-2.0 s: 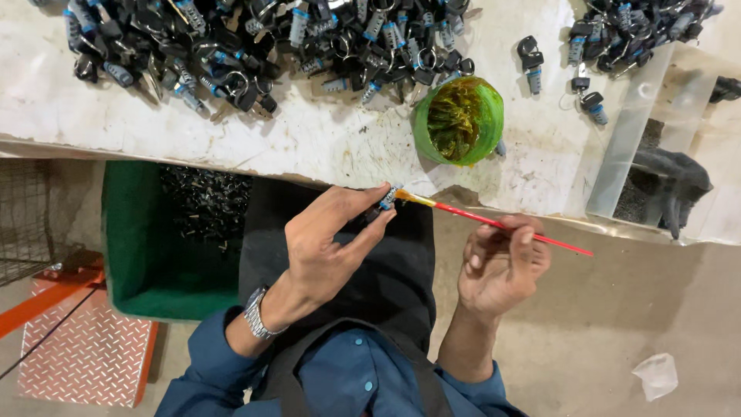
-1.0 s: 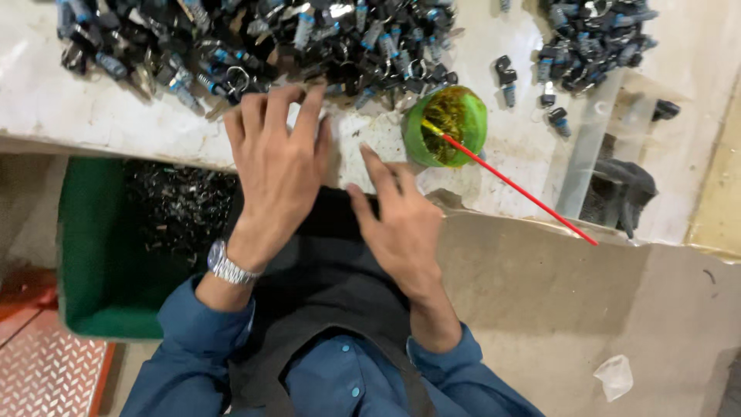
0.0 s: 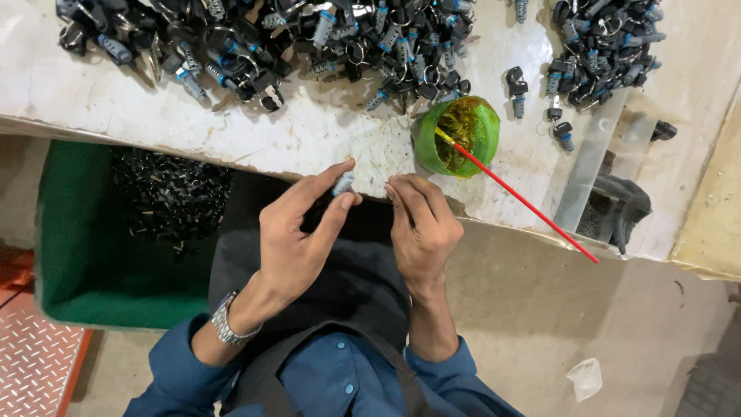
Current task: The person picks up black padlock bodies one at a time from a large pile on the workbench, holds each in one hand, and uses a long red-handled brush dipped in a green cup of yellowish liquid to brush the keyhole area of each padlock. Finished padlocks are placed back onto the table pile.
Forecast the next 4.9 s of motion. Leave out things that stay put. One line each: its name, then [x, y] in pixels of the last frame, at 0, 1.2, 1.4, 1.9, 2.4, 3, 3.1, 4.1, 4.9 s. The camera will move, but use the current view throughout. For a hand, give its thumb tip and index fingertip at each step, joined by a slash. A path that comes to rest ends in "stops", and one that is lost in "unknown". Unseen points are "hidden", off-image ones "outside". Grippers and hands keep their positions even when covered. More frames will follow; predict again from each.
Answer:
red-handled brush: [514, 193] [514, 193] [514, 193] [514, 193] [514, 193] [515, 210] [530, 215] [475, 235] [512, 192]
grey-blue lock cylinder with black keys: [342, 185] [347, 195] [358, 197] [371, 210] [389, 226] [386, 224] [387, 227] [379, 209] hidden
left hand: [347, 199]/[345, 164] [346, 207]/[355, 171] [357, 209]/[358, 176] [370, 225]/[367, 195] [384, 243]/[384, 215] [382, 239]/[381, 212] [383, 240]/[383, 212] [382, 220]/[376, 192] [265, 183]/[269, 160]
right hand: [392, 187]/[395, 180] [393, 182]/[399, 180] [392, 182]/[402, 181] [418, 213]/[416, 211] [401, 224]/[409, 221] [521, 211]/[517, 196] [546, 221]/[532, 206] [513, 247]/[491, 238] [484, 194]/[487, 182]

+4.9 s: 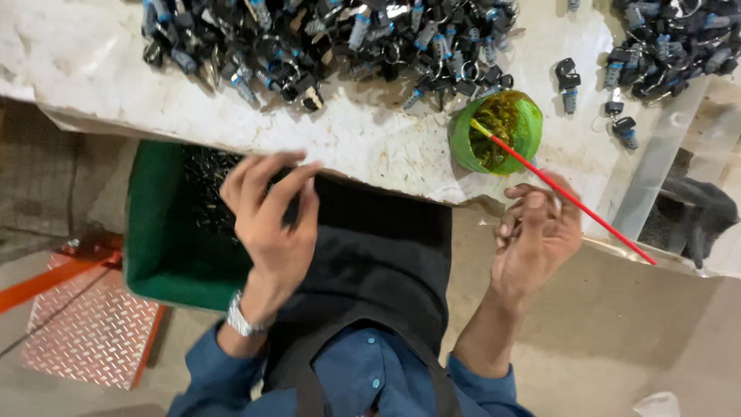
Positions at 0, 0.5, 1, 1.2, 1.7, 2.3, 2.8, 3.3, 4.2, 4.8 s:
grey-blue lock cylinder with black keys: hidden [340, 119] [328, 123] [314, 125] [401, 211] [421, 224] [387, 198] [380, 190] [375, 190] [411, 221]
left hand: [308, 179]/[311, 157] [341, 165]/[356, 151] [324, 144]/[322, 116] [321, 135]/[304, 115] [405, 223]/[400, 198] [415, 234]/[414, 218] [392, 210]/[382, 186] [380, 203]/[373, 177] [377, 203]/[369, 179] [407, 235]/[402, 216]
right hand: [530, 194]/[534, 181] [409, 213]/[420, 182] [422, 208]/[426, 190] [435, 217]/[436, 211] [436, 228]/[441, 223] [429, 227]/[441, 223] [441, 215]/[445, 209] [419, 206]/[422, 195] [411, 208]/[416, 188] [427, 221]/[433, 216]

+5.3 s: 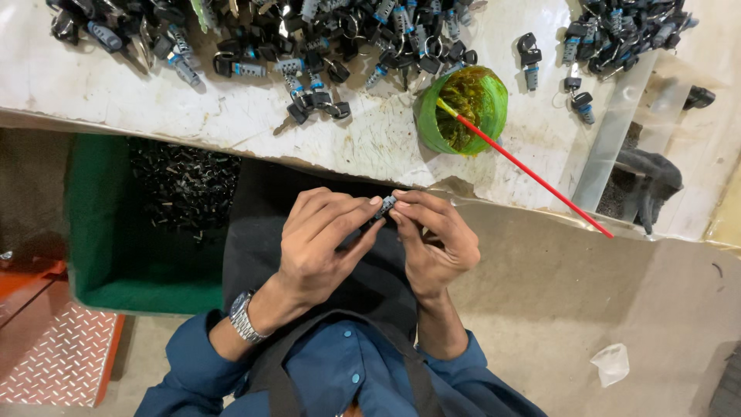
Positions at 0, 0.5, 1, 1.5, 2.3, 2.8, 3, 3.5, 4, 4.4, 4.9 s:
red-handled brush: [523, 168] [523, 168] [549, 182] [506, 209] [520, 204] [524, 169] [524, 169] [524, 169] [524, 169] [524, 169] [549, 187]
grey-blue lock cylinder with black keys: [384, 206] [389, 207] [369, 194] [379, 186] [373, 187] hidden hidden hidden hidden hidden hidden
grey-blue lock cylinder with black keys: [298, 98] [298, 98] [298, 98] [298, 98] [298, 98] [298, 98] [282, 101] [255, 100] [372, 200] [384, 199] [373, 186]
left hand: [378, 220]/[374, 202] [381, 222]/[381, 202] [367, 207]/[363, 184] [377, 201]/[372, 176] [371, 203]/[363, 179] [308, 129]/[294, 97] [288, 113]/[275, 94] [265, 113]/[244, 88] [372, 203]/[364, 187] [373, 210]/[372, 192] [369, 198]/[370, 166]
right hand: [394, 208]/[404, 202] [402, 205]/[414, 202] [568, 194]/[546, 181] [551, 229]/[526, 216] [552, 221]/[530, 212] [436, 186]/[436, 180] [357, 204]/[359, 186] [323, 184]/[311, 169] [390, 201]/[396, 190] [391, 210]/[401, 201] [557, 194]/[537, 178]

